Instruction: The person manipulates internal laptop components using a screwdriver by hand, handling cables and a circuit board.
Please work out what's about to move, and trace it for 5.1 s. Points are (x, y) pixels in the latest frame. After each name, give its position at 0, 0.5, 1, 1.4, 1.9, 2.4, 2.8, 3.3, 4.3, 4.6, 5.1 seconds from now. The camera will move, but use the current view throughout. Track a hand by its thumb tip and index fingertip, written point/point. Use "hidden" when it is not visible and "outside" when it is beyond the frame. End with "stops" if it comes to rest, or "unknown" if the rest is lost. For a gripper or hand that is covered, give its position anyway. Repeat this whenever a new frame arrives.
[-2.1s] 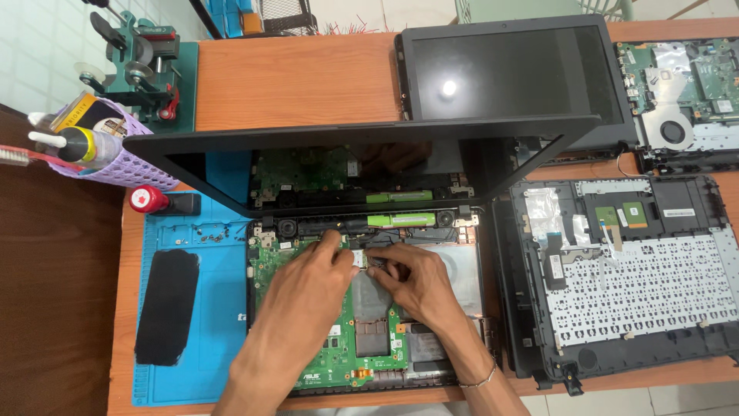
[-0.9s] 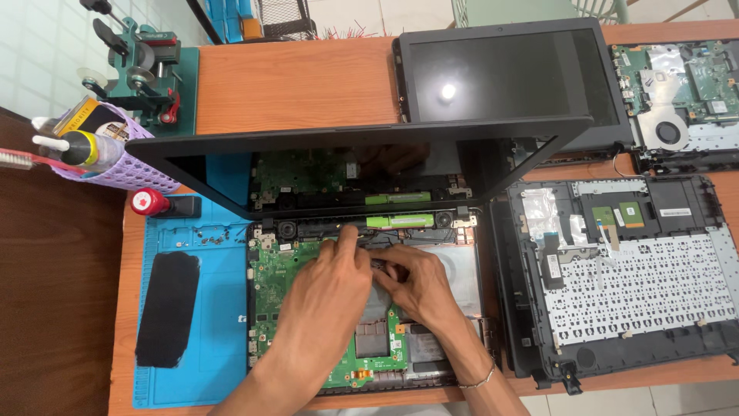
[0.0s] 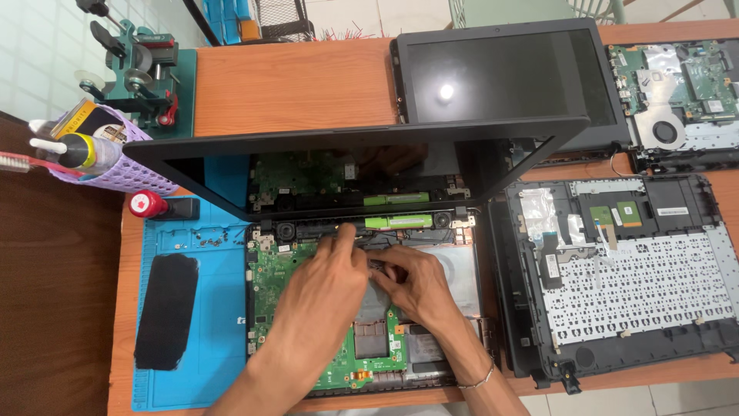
left hand: (334, 282)/(343, 262) (335, 289)/(351, 263) (326, 285)/(336, 261) (349, 287)/(357, 266) (338, 280)/(339, 262) (338, 286)/(348, 266) (333, 294)/(348, 266) (322, 297)/(343, 265) (325, 292)/(344, 261) stops

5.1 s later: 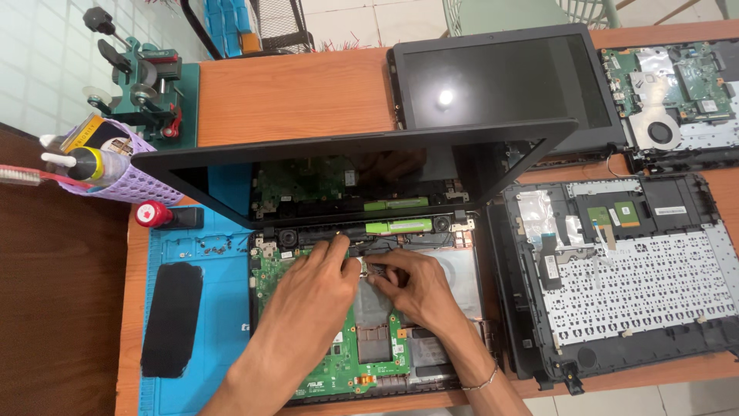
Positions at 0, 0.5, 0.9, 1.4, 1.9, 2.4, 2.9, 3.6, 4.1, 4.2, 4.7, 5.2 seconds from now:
left hand: (327, 295)/(343, 265) (323, 297)/(341, 273) (328, 296)/(343, 274) (330, 295)/(343, 274) (329, 297)/(345, 274) (329, 299)/(345, 275) (323, 296)/(337, 274) (314, 295)/(325, 276) (303, 295)/(315, 275) (305, 296)/(318, 272) (304, 296)/(316, 273) (303, 296)/(314, 278)
right hand: (371, 280)/(367, 259) (366, 285)/(372, 268) (368, 281)/(371, 273) (367, 284)/(367, 270) (368, 282)/(371, 275) (367, 283)/(372, 276) (370, 283)/(368, 265) (371, 276)/(369, 261) stops

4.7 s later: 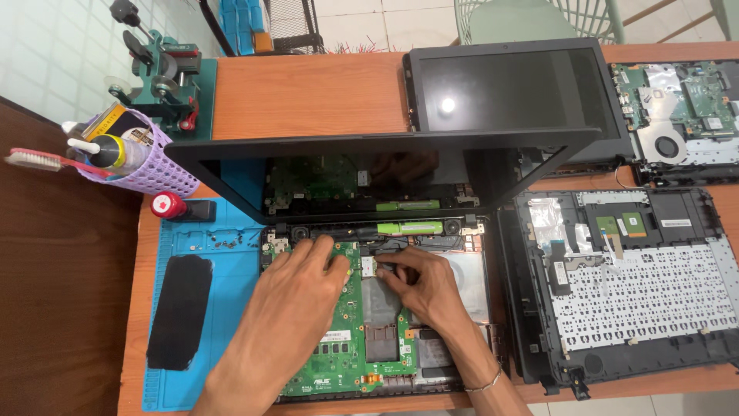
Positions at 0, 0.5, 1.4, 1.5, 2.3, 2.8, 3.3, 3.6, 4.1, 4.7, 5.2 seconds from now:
left hand: (319, 292)/(332, 269) (319, 292)/(330, 273) (324, 290)/(335, 270) (324, 290)/(336, 267) (337, 299)/(345, 261) (338, 273)/(350, 248) (346, 265)/(356, 247) (348, 266)/(357, 247) (348, 265)/(357, 249) (354, 270)/(368, 249) (355, 271)/(364, 253)
right hand: (381, 275)/(379, 259) (384, 272)/(380, 257) (380, 273)/(377, 258) (381, 272)/(379, 258) (381, 272)/(380, 259) (380, 275)/(391, 264) (383, 273)/(389, 269) (384, 272)/(390, 268) (384, 272)/(390, 268) (385, 272)/(389, 267) (383, 273)/(385, 260)

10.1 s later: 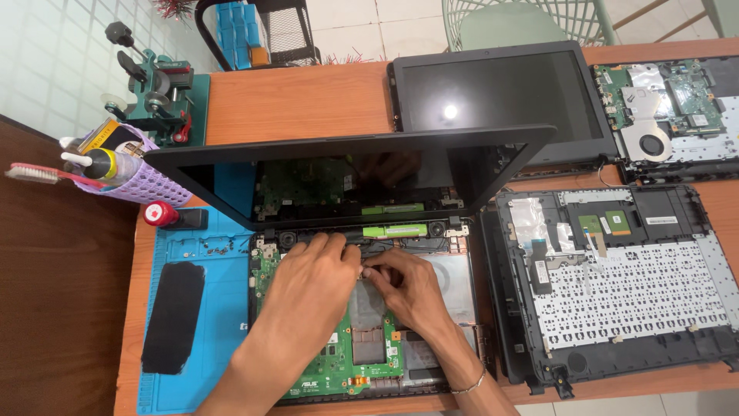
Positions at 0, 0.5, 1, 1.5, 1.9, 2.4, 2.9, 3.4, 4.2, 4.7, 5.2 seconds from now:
left hand: (333, 276)/(342, 265) (327, 287)/(339, 273) (333, 284)/(343, 271) (336, 288)/(349, 271) (335, 286)/(345, 266) (341, 292)/(357, 265) (350, 290)/(356, 270) (337, 292)/(344, 266) (348, 291)/(354, 261) (350, 292)/(355, 273) (339, 280)/(348, 261)

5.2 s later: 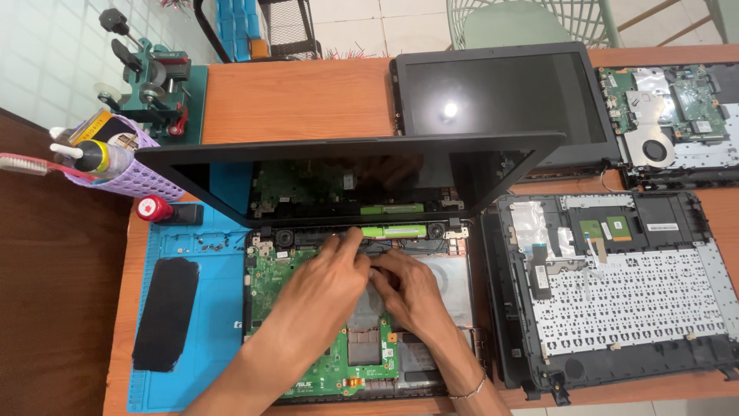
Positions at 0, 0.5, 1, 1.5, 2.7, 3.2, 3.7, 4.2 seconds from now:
small green-handled screwdriver: hidden hidden hidden hidden (289, 289) (320, 287) (336, 284) hidden
left hand: (339, 281)/(349, 263) (343, 285)/(354, 264) (327, 276)/(318, 263) (312, 284)/(299, 272) (290, 293)/(276, 293) (315, 293)/(304, 296) (329, 290)/(319, 293) (328, 295)/(342, 280)

